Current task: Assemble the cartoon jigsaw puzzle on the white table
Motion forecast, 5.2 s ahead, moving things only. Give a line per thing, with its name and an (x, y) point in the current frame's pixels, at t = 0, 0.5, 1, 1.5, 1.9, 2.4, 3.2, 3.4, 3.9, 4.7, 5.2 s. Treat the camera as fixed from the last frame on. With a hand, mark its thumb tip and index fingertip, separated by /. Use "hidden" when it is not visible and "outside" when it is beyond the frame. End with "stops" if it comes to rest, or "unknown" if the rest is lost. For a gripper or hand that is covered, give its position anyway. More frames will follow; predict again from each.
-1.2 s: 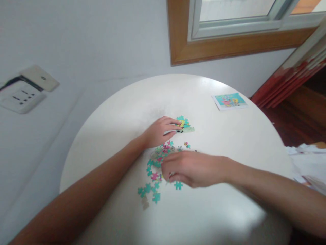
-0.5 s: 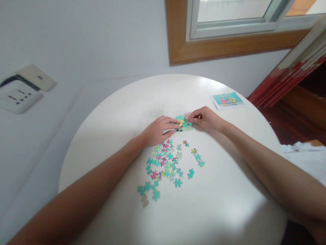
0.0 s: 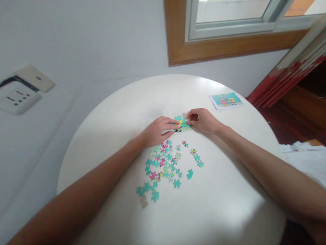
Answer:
white and teal jigsaw piece: hidden hidden hidden hidden hidden hidden hidden hidden hidden (168, 144) (178, 130)
left hand: (173, 131)/(182, 129) (173, 132)/(182, 129) (171, 126)/(179, 122) (170, 124)/(171, 123) (169, 124)/(171, 125) (170, 124)/(168, 127) (170, 124)/(169, 127) (170, 124)/(169, 126) (170, 124)/(170, 127) (170, 124)/(170, 127) (173, 125)/(176, 125)
right hand: (187, 123)/(187, 121) (189, 118)/(190, 121) (190, 114)/(191, 118) (191, 113)/(190, 117) (191, 114)/(190, 118) (188, 117)/(187, 118) (179, 148)/(181, 148) (180, 144)/(182, 147) (177, 139)/(178, 145) (175, 151)/(172, 152) (180, 129)/(178, 127)

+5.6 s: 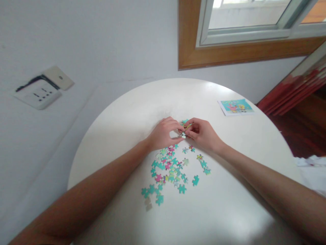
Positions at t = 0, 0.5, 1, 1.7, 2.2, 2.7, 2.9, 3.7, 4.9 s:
pale teal and pink jigsaw piece: hidden (179, 164) (179, 164) (179, 164) (179, 164) (179, 164) (179, 164) (180, 164) (182, 129)
left hand: (183, 138)/(184, 133) (180, 137)/(179, 131) (180, 137)/(180, 132) (181, 135)/(181, 132) (180, 135)/(181, 134) (179, 128)/(180, 130) (178, 125)/(179, 128) (177, 125)/(179, 128) (180, 129)/(180, 128)
right hand: (185, 132)/(185, 128) (193, 125)/(189, 126) (193, 125)/(189, 126) (193, 125)/(189, 126) (192, 127)/(188, 128) (189, 134)/(185, 136) (182, 161)/(183, 163) (184, 166)/(182, 169) (187, 128)/(184, 130)

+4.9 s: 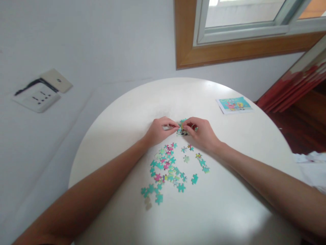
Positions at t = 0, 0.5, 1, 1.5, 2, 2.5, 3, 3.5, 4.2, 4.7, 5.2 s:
left hand: (178, 129)/(179, 128) (177, 128)/(178, 127) (173, 126)/(178, 127) (181, 132)/(182, 124) (181, 137)/(183, 129) (180, 130)/(183, 127) (179, 128)/(183, 127) (178, 127)/(181, 126) (177, 127)/(181, 126) (171, 124)/(177, 124) (171, 124)/(173, 124)
right hand: (185, 127)/(183, 129) (188, 132)/(184, 136) (189, 132)/(183, 135) (193, 126)/(189, 127) (188, 147)/(188, 152) (185, 179)/(186, 175) (186, 178)/(186, 174) (199, 145)/(199, 147) (187, 139)/(185, 143) (198, 122)/(190, 119) (200, 122)/(195, 118)

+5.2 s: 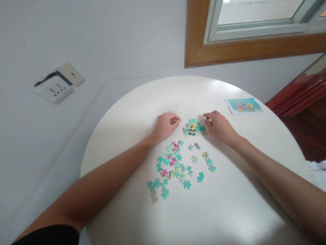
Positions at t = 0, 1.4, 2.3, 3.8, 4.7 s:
red and teal jigsaw piece: (197, 146) (197, 145) (190, 126) (185, 127) (186, 126)
left hand: (178, 121)/(180, 121) (179, 121)/(181, 122) (189, 130)/(189, 130) (184, 124)/(187, 122) (176, 123)/(187, 126)
right hand: (208, 121)/(202, 117) (202, 149)/(198, 151) (192, 127)/(194, 126) (192, 133)/(188, 136) (192, 133)/(187, 137)

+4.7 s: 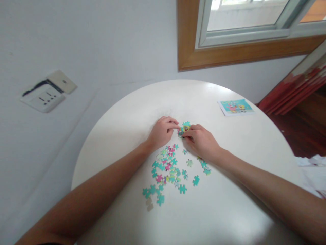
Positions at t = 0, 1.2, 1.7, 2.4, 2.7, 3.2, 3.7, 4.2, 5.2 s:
teal and grey patterned jigsaw piece: (185, 151) (185, 147) (185, 127) (183, 128) (182, 129) stops
teal patterned jigsaw piece: (185, 174) (185, 174) (185, 174) (185, 174) (185, 174) (185, 174) (185, 174) (183, 174) (185, 128)
left hand: (170, 128)/(182, 129) (175, 134)/(187, 136) (175, 130)/(185, 134) (176, 131)/(185, 135) (176, 131)/(185, 135) (171, 129)/(184, 128) (173, 130)/(186, 130) (173, 131)/(185, 130) (174, 132)/(187, 134)
right hand: (187, 137)/(183, 141) (189, 146)/(188, 150) (188, 125)/(186, 126) (185, 126)/(182, 128) (184, 126)/(182, 129) (195, 117)/(192, 118) (187, 175)/(188, 176) (190, 175)/(190, 178) (187, 123)/(187, 125)

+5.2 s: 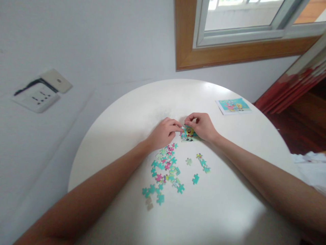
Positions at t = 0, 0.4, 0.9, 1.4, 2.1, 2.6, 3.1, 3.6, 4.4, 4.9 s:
left hand: (173, 131)/(186, 133) (173, 132)/(185, 132) (173, 131)/(185, 133) (173, 131)/(185, 133) (171, 127)/(181, 126) (170, 126)/(180, 127) stops
right hand: (186, 122)/(186, 124) (185, 123)/(183, 126) (184, 124)/(182, 125) (193, 126)/(183, 128) (192, 123)/(184, 127) (182, 143)/(177, 148) (204, 155)/(204, 161) (179, 178)/(178, 182) (178, 179)/(176, 181) (178, 181)/(174, 183)

